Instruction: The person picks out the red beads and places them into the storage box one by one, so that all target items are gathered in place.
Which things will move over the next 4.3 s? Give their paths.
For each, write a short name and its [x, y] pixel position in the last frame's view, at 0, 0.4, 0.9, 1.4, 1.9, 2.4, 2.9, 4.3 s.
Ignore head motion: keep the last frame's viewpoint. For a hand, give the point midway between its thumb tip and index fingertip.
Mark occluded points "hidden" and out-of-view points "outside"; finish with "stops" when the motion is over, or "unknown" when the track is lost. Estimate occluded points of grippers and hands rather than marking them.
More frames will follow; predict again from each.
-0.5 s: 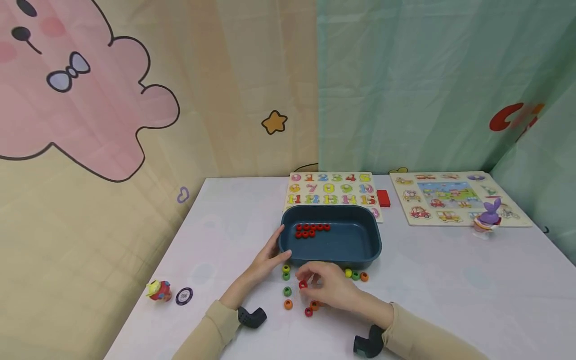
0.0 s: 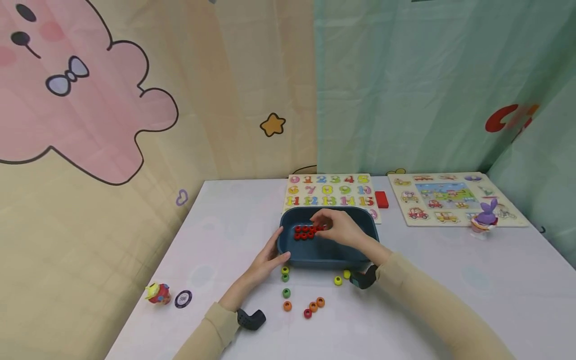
red bead: [308, 313] [308, 313] [308, 313] [308, 313] [308, 313] [307, 312] [314, 282] [327, 235]
right hand: [312, 229] [313, 235] [313, 232] [309, 243] [304, 311] [302, 316] [309, 287] [322, 235]

